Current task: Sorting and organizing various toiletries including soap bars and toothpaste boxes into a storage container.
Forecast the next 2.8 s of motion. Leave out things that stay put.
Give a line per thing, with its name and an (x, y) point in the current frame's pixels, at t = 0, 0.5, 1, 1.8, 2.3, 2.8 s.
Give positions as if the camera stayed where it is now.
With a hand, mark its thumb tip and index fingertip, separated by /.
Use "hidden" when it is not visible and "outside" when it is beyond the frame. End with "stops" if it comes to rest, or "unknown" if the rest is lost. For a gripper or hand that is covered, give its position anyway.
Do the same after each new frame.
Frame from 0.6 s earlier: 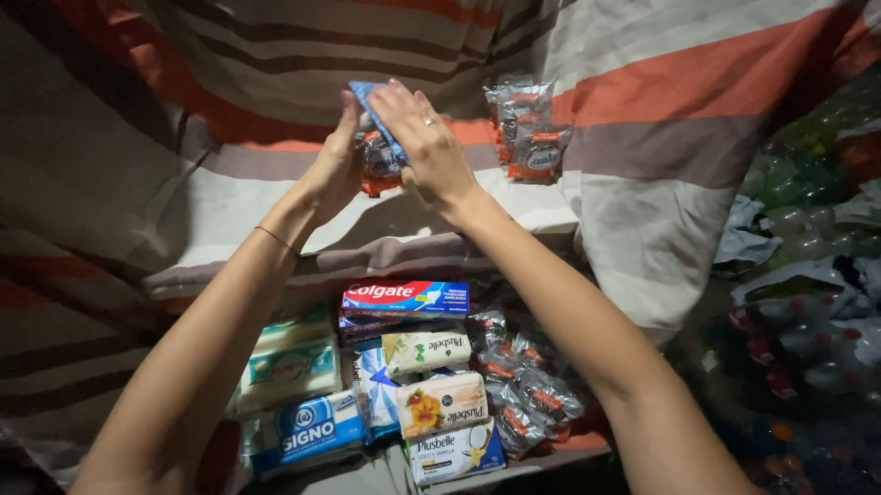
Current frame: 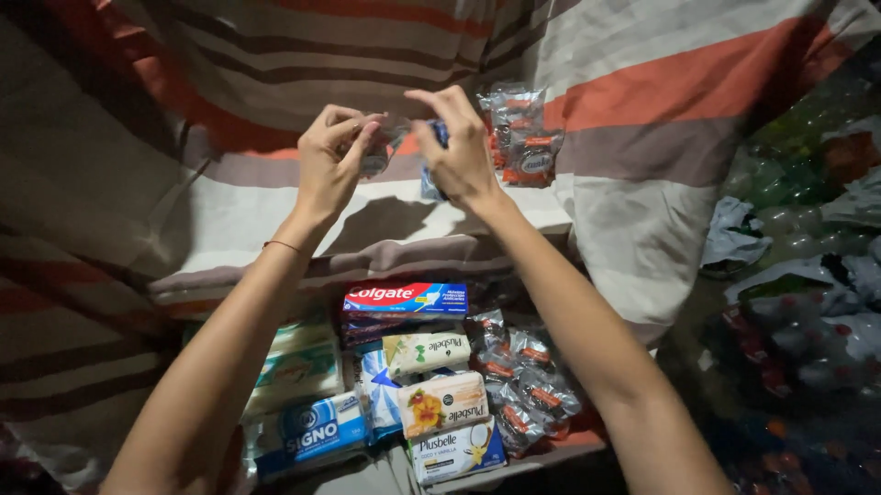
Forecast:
blue cloth: (434, 159) (497, 150) (564, 134) (553, 166) (543, 193) (453, 207)
small silver and orange packet: (380, 144) (435, 143) (538, 167) (536, 176) (533, 170) (533, 170)
left hand: (375, 123)/(384, 121) (370, 121)/(358, 89) (375, 132)/(380, 117) (380, 136)/(387, 128) (397, 146)/(395, 134) (427, 213)/(420, 183)
right hand: (415, 122)/(408, 96) (468, 129)/(455, 121) (557, 148)/(558, 142) (563, 145)/(564, 140) (497, 165)/(509, 121) (473, 155)/(442, 160)

